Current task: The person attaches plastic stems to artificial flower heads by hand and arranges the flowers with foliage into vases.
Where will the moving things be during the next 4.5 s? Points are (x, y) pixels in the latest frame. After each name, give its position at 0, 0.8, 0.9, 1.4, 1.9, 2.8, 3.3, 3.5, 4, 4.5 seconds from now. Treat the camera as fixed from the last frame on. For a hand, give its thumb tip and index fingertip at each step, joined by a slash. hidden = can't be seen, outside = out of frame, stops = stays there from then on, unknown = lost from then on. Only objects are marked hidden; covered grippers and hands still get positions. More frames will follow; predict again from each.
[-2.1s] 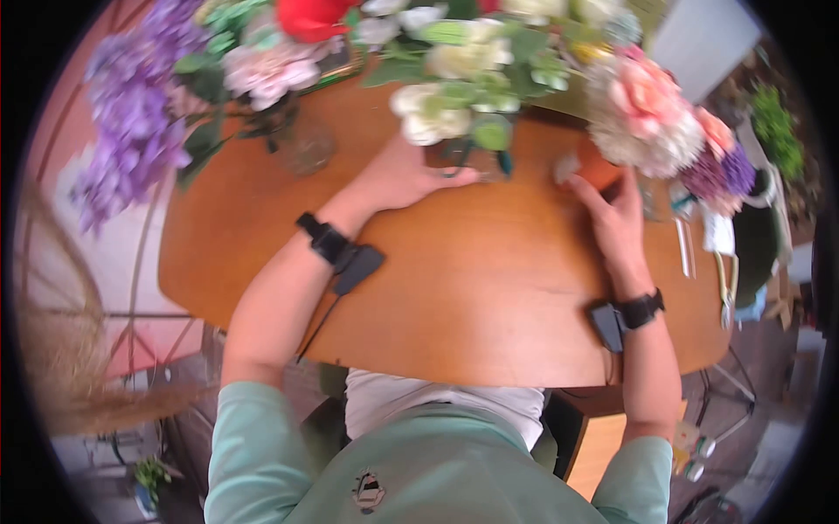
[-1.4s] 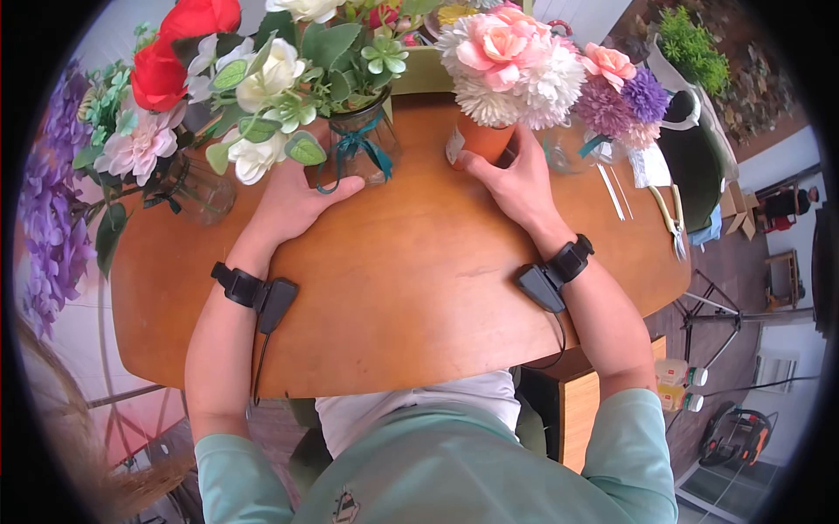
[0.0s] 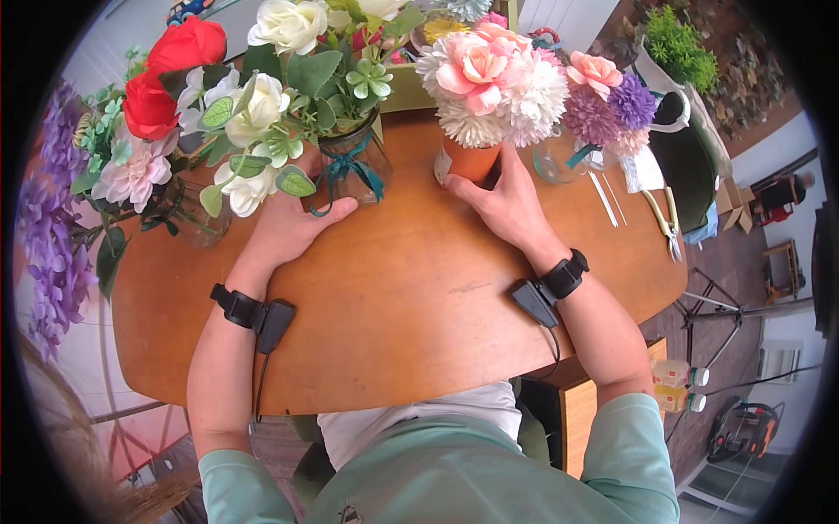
left hand: (355, 204)/(326, 152) (338, 201)/(284, 137) (343, 203)/(289, 138) (242, 157)/(267, 168) (274, 157)/(286, 185) (262, 159)/(265, 181) (276, 155)/(288, 185) (278, 157)/(290, 188) (278, 159)/(291, 188) (283, 157)/(295, 180)
right hand: (449, 182)/(477, 141) (448, 179)/(495, 116) (445, 183)/(482, 129) (448, 185)/(479, 134) (450, 184)/(477, 139) (453, 183)/(477, 140) (451, 184)/(483, 131) (463, 172)/(523, 101) (488, 170)/(589, 82) (454, 178)/(490, 119)

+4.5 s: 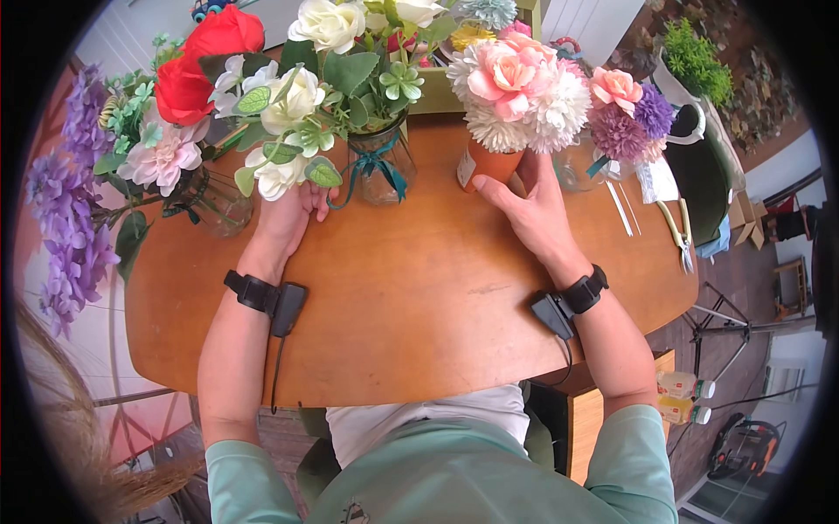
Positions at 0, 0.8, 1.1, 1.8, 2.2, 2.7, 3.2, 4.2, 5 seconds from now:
pink and white flower bunch: (519, 92) (542, 110) (528, 109) (427, 210) (394, 206) (409, 213) (409, 212) (400, 232) (411, 241)
bundle of white plastic stems: hidden hidden hidden (481, 293) (427, 275) (442, 262) (442, 257) (429, 252) (429, 256)
left hand: (310, 152)/(321, 176) (550, 161)/(614, 83) (543, 146)/(573, 85) (475, 235)/(463, 182) (419, 214)/(404, 184) (431, 228)/(408, 193) (427, 225)/(406, 191) (403, 219)/(390, 194) (413, 220)/(399, 206)
right hand: (478, 181)/(514, 126) (481, 196)/(494, 136) (481, 199)/(489, 149) (497, 173)/(527, 134) (446, 256)/(466, 268) (431, 270)/(445, 259) (437, 271)/(454, 262) (438, 268)/(453, 274) (438, 268)/(451, 278)

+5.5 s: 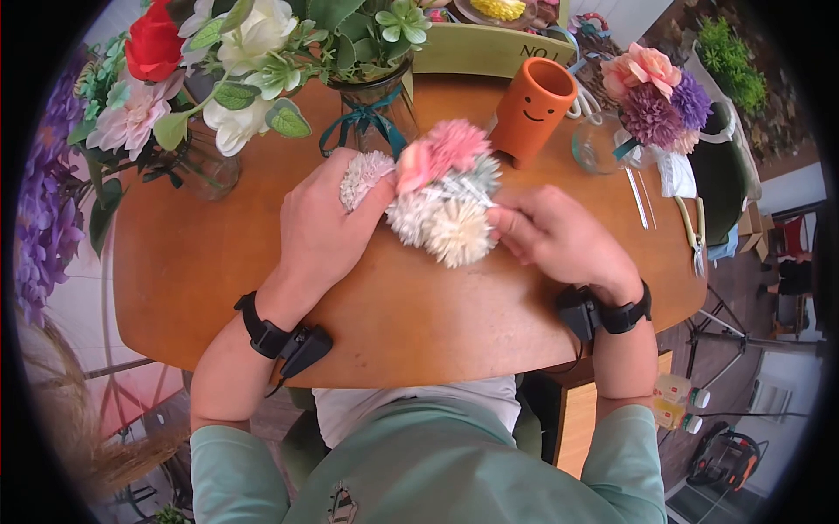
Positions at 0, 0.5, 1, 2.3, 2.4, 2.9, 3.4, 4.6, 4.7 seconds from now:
pink and white flower bunch: (443, 191) (445, 163) (416, 193) (413, 198) (419, 193) (440, 156) (454, 134) (398, 212) (397, 212)
bundle of white plastic stems: (482, 199) (468, 176) (438, 209) (430, 231) (433, 210) (458, 184) (459, 181) (425, 257) (421, 263)
ivory pompom flower head: hidden hidden hidden (420, 255) (422, 245) (424, 207) (388, 182) (458, 192) (458, 192)
cream pompom flower head: (460, 232) (438, 197) hidden hidden hidden hidden hidden hidden hidden
left hand: (380, 183)/(365, 164) (416, 240)/(395, 153) (397, 212)/(405, 171) (396, 222)/(421, 187) (381, 210)/(399, 174) (418, 234)/(408, 184) (390, 202)/(377, 178) (420, 244)/(419, 179) (420, 242)/(415, 186)
right hand: (492, 222)/(502, 236) (471, 198)/(476, 233) (447, 220)/(459, 255) (437, 232)/(454, 264) (446, 224)/(462, 255) (457, 191)/(459, 225) (469, 191)/(477, 222) (424, 269)/(437, 278) (421, 268)/(432, 276)

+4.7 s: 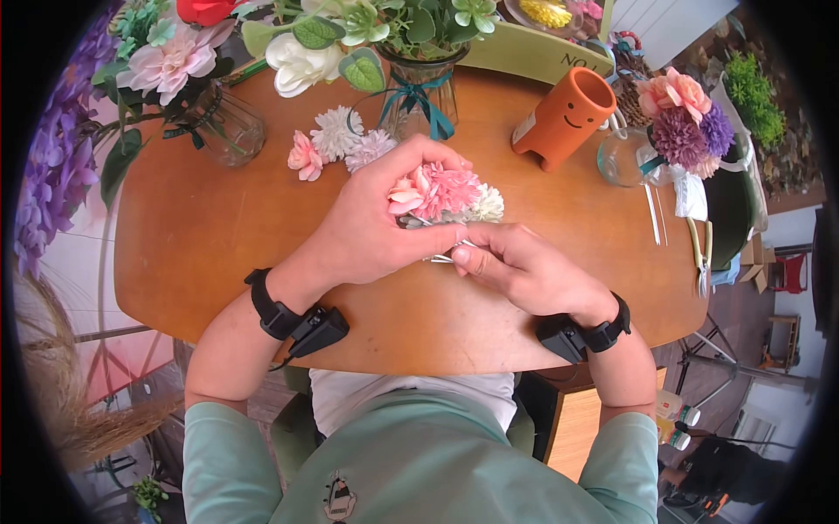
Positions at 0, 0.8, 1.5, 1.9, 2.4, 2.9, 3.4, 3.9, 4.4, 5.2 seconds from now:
bundle of white plastic stems: (452, 250) (455, 231) (484, 211) (486, 209) (489, 196) (498, 182) (458, 215) (463, 208) (490, 186) (490, 233)
pink pompom flower head: hidden (419, 158) (406, 175) (397, 187) (383, 164) (388, 172) (392, 185) (396, 199) stops
peach rose head: hidden (386, 174) (419, 185) (424, 172) (408, 153) (404, 160) (467, 165) stops
blue-green pompom flower head: hidden (437, 210) (469, 198) (471, 191) (476, 181) (485, 162) (440, 199) (385, 148) (434, 161) (434, 161)
left hand: (456, 229)/(458, 173) (430, 173)/(429, 138) (445, 195)/(457, 160) (448, 178)/(453, 148) (428, 170)/(432, 149) (426, 179)/(430, 137) (451, 228)/(470, 180) (409, 168)/(421, 133) (454, 202)/(452, 109) (479, 242)/(506, 194)
right hand: (454, 255)/(459, 265) (468, 233)/(485, 254) (494, 218)/(504, 247) (499, 210)/(509, 240) (505, 205)/(519, 235) (510, 194)/(513, 227) (468, 232)/(475, 251) (485, 220)/(495, 243) (503, 202)/(499, 238) (469, 231)/(450, 246)

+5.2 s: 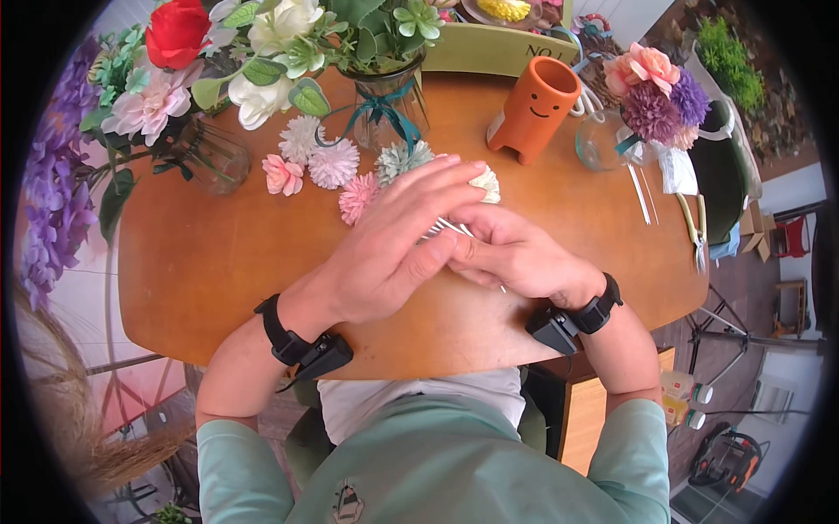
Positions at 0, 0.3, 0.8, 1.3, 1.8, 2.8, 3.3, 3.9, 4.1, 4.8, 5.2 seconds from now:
bundle of white plastic stems: (450, 231) (487, 196) (544, 180) (602, 174) (636, 171) (636, 175) (644, 188) stops
white pompom flower head: (302, 139) (302, 139) (302, 139) (302, 139) (322, 139) (357, 173) (340, 156) stops
pale lilac pompom flower head: (333, 162) (333, 162) (333, 162) (333, 162) (341, 164) (367, 201) (391, 178) (376, 175) stops
white pompom flower head: (397, 265) (397, 265) (397, 265) (397, 265) (397, 265) (397, 265) (425, 232) stops
pink pompom flower head: (361, 198) (361, 198) (361, 198) (361, 198) (361, 198) (400, 241) (424, 202) (415, 192) stops
left hand: (450, 242)/(474, 192) (430, 225)/(448, 158) (405, 192)/(415, 149) (283, 131)/(300, 148) (334, 137)/(313, 111) (398, 231)/(358, 139) (416, 264)/(425, 167) (386, 92)/(356, 43) (422, 63)/(405, 32) (413, 66)/(405, 46) (373, 116)/(355, 59)
right hand: (441, 232)/(426, 248) (466, 198)/(467, 228) (505, 155)/(538, 199) (581, 109)/(581, 180) (610, 176)/(630, 194) (635, 187)/(647, 180) (568, 208)/(584, 202) (445, 180)/(451, 169) (459, 179)/(459, 166) (675, 125)/(683, 129) (662, 130)/(666, 107)

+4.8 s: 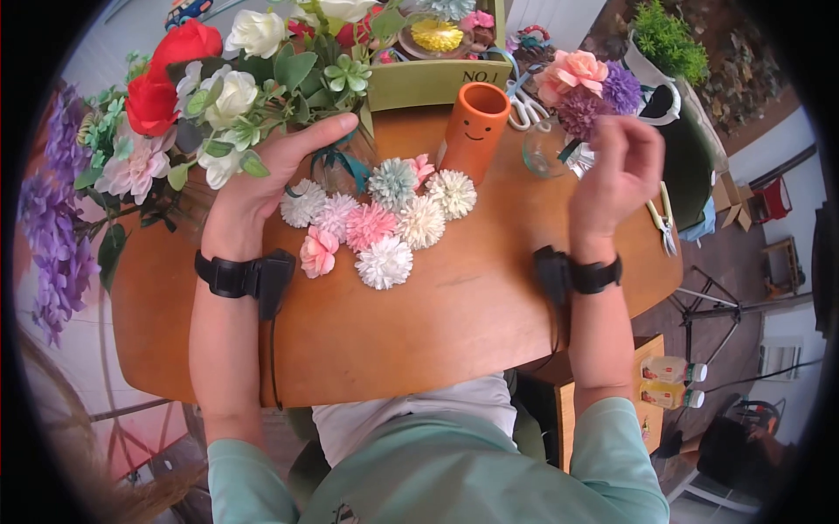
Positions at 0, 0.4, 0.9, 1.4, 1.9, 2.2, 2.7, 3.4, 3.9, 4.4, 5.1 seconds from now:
purple and peach flower bunch: (587, 92) (587, 96) (587, 97) (589, 132) (489, 194) (469, 236) (355, 148) (389, 147) (381, 172) (415, 216) (425, 213)
small glass vase with teal ribbon: (548, 152) (551, 152) (543, 159) (521, 196) (410, 218) (425, 233) (449, 258) (545, 145) stops
left hand: (350, 117)/(346, 96) (325, 164)/(307, 112) (313, 222)/(285, 161) (386, 296)/(405, 253) (442, 262)/(444, 111) (481, 273)/(529, 129) (378, 232)/(356, 161) (417, 206)/(413, 158) (403, 214)/(402, 176) (405, 255)/(411, 214) (400, 262)/(385, 258)
right hand: (604, 121)/(613, 123) (604, 127)/(607, 104) (559, 142)/(566, 105) (560, 130)/(547, 87) (475, 237)/(462, 149) (462, 282)/(448, 178) (430, 285)/(423, 241) (542, 133)/(549, 112) (611, 112)/(628, 95) (373, 275)/(385, 157) (402, 205)/(405, 185)

